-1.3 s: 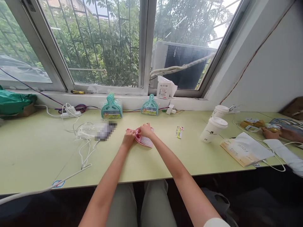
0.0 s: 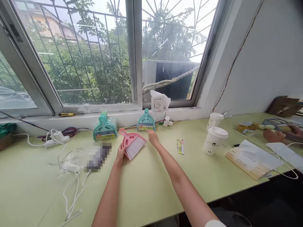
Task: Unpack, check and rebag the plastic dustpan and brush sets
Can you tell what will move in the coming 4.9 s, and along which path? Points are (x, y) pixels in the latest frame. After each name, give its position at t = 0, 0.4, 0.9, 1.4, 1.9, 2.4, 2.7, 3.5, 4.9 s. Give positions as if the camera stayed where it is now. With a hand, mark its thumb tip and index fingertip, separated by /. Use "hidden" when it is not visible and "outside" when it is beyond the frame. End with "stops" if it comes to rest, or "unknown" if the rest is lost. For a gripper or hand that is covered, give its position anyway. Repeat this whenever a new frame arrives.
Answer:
pink dustpan: (133, 143) (131, 144) (131, 144) (132, 143) (133, 142) (133, 143) (132, 143) (140, 141) (139, 143)
pink hand brush: (134, 146) (132, 146) (133, 146) (133, 145) (134, 144) (133, 145) (134, 145) (141, 142) (140, 143)
colorful paper label: (180, 146) (180, 146) (180, 146) (180, 146) (185, 147) (151, 144) (151, 151) (145, 143) (143, 147)
right hand: (150, 134)/(145, 131) (147, 131)/(144, 128) (149, 129)/(144, 125) (148, 124)/(146, 119) (176, 145)/(171, 141) (154, 150)/(151, 148) (152, 153)/(149, 150) (140, 148)/(141, 143) (144, 148)/(144, 145)

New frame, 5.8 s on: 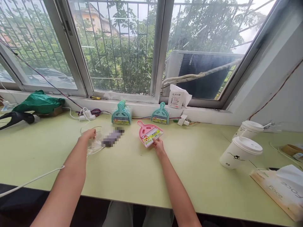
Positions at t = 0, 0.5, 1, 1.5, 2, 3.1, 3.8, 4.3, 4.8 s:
pink dustpan: (150, 134) (155, 133) (166, 133) (155, 131) (158, 141) (152, 135) (150, 134) (151, 133) (154, 132)
pink hand brush: (150, 134) (155, 133) (167, 133) (156, 132) (159, 141) (153, 135) (151, 135) (152, 134) (155, 133)
colorful paper label: (152, 137) (157, 136) (168, 136) (160, 135) (163, 142) (155, 139) (153, 139) (154, 138) (157, 137)
clear plastic bag: (95, 140) (123, 115) (145, 136) (139, 130) (137, 131) (143, 125) (141, 127) (145, 130) (151, 132)
left hand: (97, 135)/(97, 133) (124, 119)/(120, 115) (144, 135)/(143, 130) (138, 135)/(138, 134) (137, 137)/(138, 136) (143, 132)/(143, 131) (139, 133)/(136, 128) (147, 137)/(149, 133) (149, 135)/(152, 132)
right hand: (153, 137)/(154, 136) (157, 138)/(158, 135) (167, 138)/(168, 138) (160, 137)/(161, 136) (165, 143)/(165, 141) (154, 139)/(156, 137) (153, 139)/(155, 137) (154, 139)/(156, 136) (157, 138)/(159, 135)

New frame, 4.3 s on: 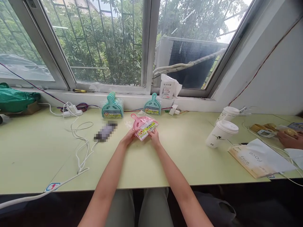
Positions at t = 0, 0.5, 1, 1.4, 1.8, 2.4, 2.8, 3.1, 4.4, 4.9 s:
pink dustpan: (144, 125) (147, 124) (147, 124) (138, 125) (142, 126) (149, 124) (149, 122) (150, 116) (152, 106) (152, 108)
pink hand brush: (145, 126) (148, 125) (148, 125) (139, 125) (142, 127) (149, 125) (149, 123) (150, 117) (152, 107) (151, 109)
colorful paper label: (147, 130) (150, 129) (150, 129) (141, 128) (143, 130) (148, 129) (148, 128) (149, 120) (151, 112) (150, 113)
clear plastic bag: (138, 122) (145, 124) (147, 125) (141, 126) (143, 128) (149, 126) (149, 123) (150, 117) (152, 108) (152, 109)
left hand: (141, 129)/(142, 126) (142, 127)/(145, 124) (145, 132)/(146, 128) (135, 129)/(136, 127) (139, 130)/(141, 129) (143, 130)/(140, 125) (140, 126)/(140, 125) (142, 120)/(142, 119) (145, 110)/(142, 108) (141, 122)/(140, 118)
right hand: (147, 130)/(149, 128) (150, 130)/(152, 127) (150, 130)/(152, 127) (153, 132)/(154, 125) (152, 129)/(152, 129) (156, 130)/(159, 126) (156, 127)/(160, 126) (158, 121)/(160, 119) (158, 108)/(163, 105) (157, 109)/(163, 106)

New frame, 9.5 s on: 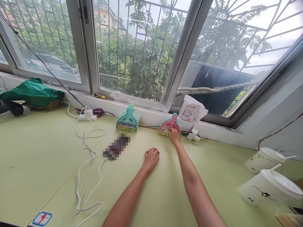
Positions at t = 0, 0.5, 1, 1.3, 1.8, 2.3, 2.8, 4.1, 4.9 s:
teal dustpan: (127, 121) (127, 121) (127, 121) (127, 121) (127, 121) (127, 121) (127, 121) hidden (155, 147)
teal hand brush: (127, 122) (127, 122) (127, 122) (127, 122) (127, 122) (127, 122) (127, 122) hidden (155, 148)
colorful paper label: (126, 129) (126, 129) (126, 129) (126, 129) (126, 129) (126, 129) (126, 129) hidden (156, 154)
clear plastic bag: (127, 122) (127, 122) (127, 122) (127, 122) (127, 122) (127, 122) (127, 122) hidden (156, 150)
left hand: (158, 157)/(160, 155) (157, 157)/(159, 155) (157, 157)/(159, 154) (157, 157)/(159, 154) (157, 157)/(159, 154) (157, 156)/(159, 154) (133, 134)/(131, 130) unknown
right hand: (170, 131)/(168, 129) (167, 137)/(165, 137) (168, 135)/(167, 133) (169, 133)/(168, 132) (168, 136)/(166, 135) (162, 145)/(159, 143) (156, 156)/(153, 151) (168, 138)/(167, 134) (169, 139)/(168, 133)

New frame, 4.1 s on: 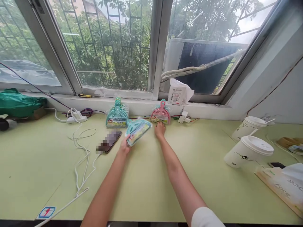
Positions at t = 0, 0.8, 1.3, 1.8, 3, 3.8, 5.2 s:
teal dustpan: hidden (145, 136) (145, 136) (145, 132) (158, 140) (146, 141) (147, 141)
teal hand brush: hidden (145, 136) (145, 137) (146, 133) (160, 142) (148, 145) (167, 147)
colorful paper label: hidden (146, 142) (147, 142) (147, 139) (164, 148) (171, 141) (194, 152)
clear plastic bag: hidden (146, 138) (146, 139) (146, 136) (118, 136) (112, 142) (112, 142)
right hand: (157, 126)/(157, 122) (160, 126)/(158, 121) (161, 126)/(157, 123) (162, 137)/(161, 138) (165, 145)/(168, 143) (172, 139)/(169, 145) (172, 139)/(169, 140)

